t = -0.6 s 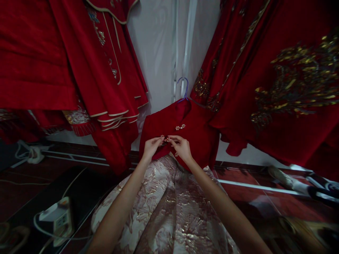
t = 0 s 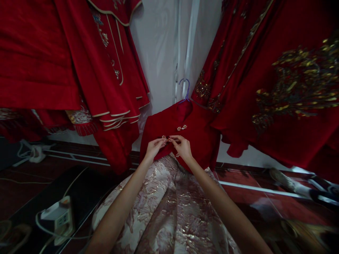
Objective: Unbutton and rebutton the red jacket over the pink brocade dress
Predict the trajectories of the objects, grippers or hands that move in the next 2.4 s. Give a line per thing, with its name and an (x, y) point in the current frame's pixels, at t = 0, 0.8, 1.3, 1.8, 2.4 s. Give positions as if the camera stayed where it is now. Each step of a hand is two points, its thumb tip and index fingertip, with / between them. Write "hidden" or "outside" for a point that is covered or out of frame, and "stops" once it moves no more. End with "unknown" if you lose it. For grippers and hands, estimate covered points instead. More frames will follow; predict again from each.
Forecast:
left hand: (165, 140)/(166, 139) (160, 148)/(161, 145) (160, 156)/(160, 149) (164, 159)/(164, 155) (165, 160)/(164, 157)
right hand: (172, 140)/(170, 137) (177, 145)/(174, 143) (177, 159)/(180, 159) (168, 157)/(170, 156) (168, 157)/(168, 157)

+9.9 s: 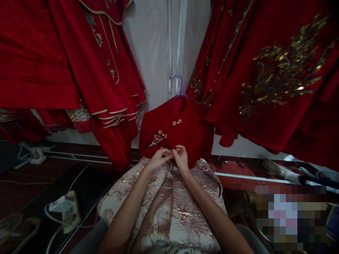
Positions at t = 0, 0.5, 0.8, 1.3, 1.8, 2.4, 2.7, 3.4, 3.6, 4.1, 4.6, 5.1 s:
red jacket with flower buttons: (176, 131) (176, 131) (177, 129) (176, 132) (177, 130) (177, 132) (178, 131) (179, 114) (180, 116) (183, 135) (143, 147) (143, 147)
pink brocade dress: (167, 205) (167, 205) (167, 205) (167, 205) (167, 205) (167, 205) (167, 205) (167, 205) (167, 205) (167, 205) (173, 180) (173, 181)
left hand: (173, 157)/(173, 155) (163, 136)/(165, 135) (162, 135)/(165, 134) (169, 135)/(169, 138) (180, 127)/(178, 125) (180, 123)/(181, 124) (174, 125)/(171, 128) (158, 116)/(157, 116) (151, 113)/(153, 113) (146, 126)/(150, 134) (160, 111)/(160, 113) (147, 123)/(143, 127)
right hand: (174, 150)/(177, 147) (174, 152)/(175, 149) (174, 151)/(176, 149) (174, 151)/(176, 150) (178, 151)/(178, 151) (187, 124)/(189, 129) (174, 108)/(180, 108) (203, 104)/(206, 108) (202, 104)/(209, 111) (209, 107)/(206, 123) (212, 113)/(212, 112) (225, 123)/(225, 124)

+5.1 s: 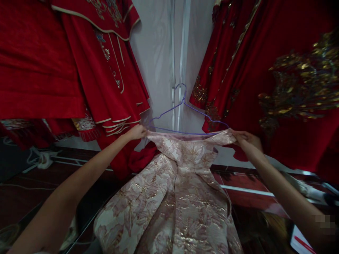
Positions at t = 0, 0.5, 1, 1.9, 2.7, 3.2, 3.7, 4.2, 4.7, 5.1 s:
red jacket with flower buttons: (143, 157) (143, 157) (143, 157) (143, 157) (143, 157) (143, 157) (143, 157) (148, 143) (158, 138) (156, 136)
pink brocade dress: (176, 196) (176, 202) (175, 201) (172, 197) (169, 197) (169, 194) (170, 194) (172, 192) (170, 185) (169, 190)
left hand: (149, 131)/(145, 135) (180, 141)/(179, 142) (180, 149)/(180, 148) (175, 128)/(178, 131) (149, 122)/(151, 123) (153, 132)/(152, 137) (147, 153)/(144, 154) (158, 111)/(155, 113) (174, 111)/(172, 114) (167, 108)/(165, 111)
right hand: (231, 132)/(232, 133) (229, 152)/(230, 154) (234, 133)/(235, 133) (204, 118)/(206, 120) (208, 117)/(211, 119) (209, 116)/(211, 117) (207, 117)/(210, 118) (207, 119)/(211, 120) (210, 112)/(214, 118) (205, 129)/(205, 129)

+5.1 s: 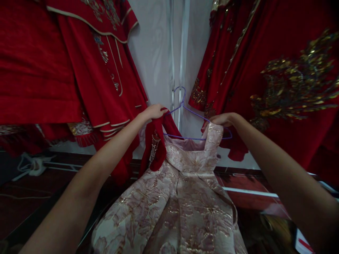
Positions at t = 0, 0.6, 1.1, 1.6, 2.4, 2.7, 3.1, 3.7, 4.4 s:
red jacket with flower buttons: (157, 141) (159, 140) (160, 139) (175, 132) (177, 136) (178, 135) (179, 141) (182, 145) (183, 144)
purple wire hanger: (184, 119) (183, 120) (180, 120) (180, 117) (182, 106) stops
left hand: (167, 112)/(165, 115) (173, 107)/(173, 112) (170, 109)/(171, 113) (169, 117)/(171, 114) (165, 123)/(164, 118) (164, 123)/(165, 118) (185, 134)/(185, 124) (184, 142)/(177, 137) (180, 144)/(180, 141)
right hand: (206, 133)/(206, 132) (195, 133)/(191, 131) (191, 129)/(193, 129) (228, 117)/(228, 115) (195, 130)/(198, 131) (189, 137)/(192, 136) (188, 137)/(190, 137) (186, 142)/(189, 140) (186, 142)/(186, 138)

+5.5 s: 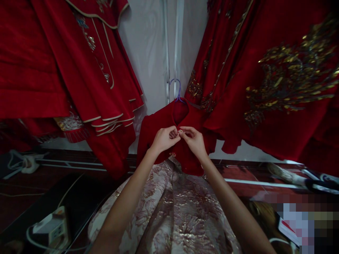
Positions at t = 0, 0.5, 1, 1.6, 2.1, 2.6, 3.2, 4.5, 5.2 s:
left hand: (179, 137)/(178, 137) (176, 138)/(177, 137) (178, 137)/(177, 136) (181, 135)/(182, 134) (180, 133)/(178, 135) (179, 136)/(178, 136) (172, 134)/(180, 137) (164, 141)/(160, 140) (162, 143)/(160, 141)
right hand: (181, 133)/(180, 128) (179, 134)/(179, 130) (178, 134)/(178, 128) (182, 131)/(180, 125) (184, 136)/(183, 128) (180, 139)/(181, 129) (178, 144)/(182, 139) (176, 150)/(177, 147) (167, 148)/(165, 143)

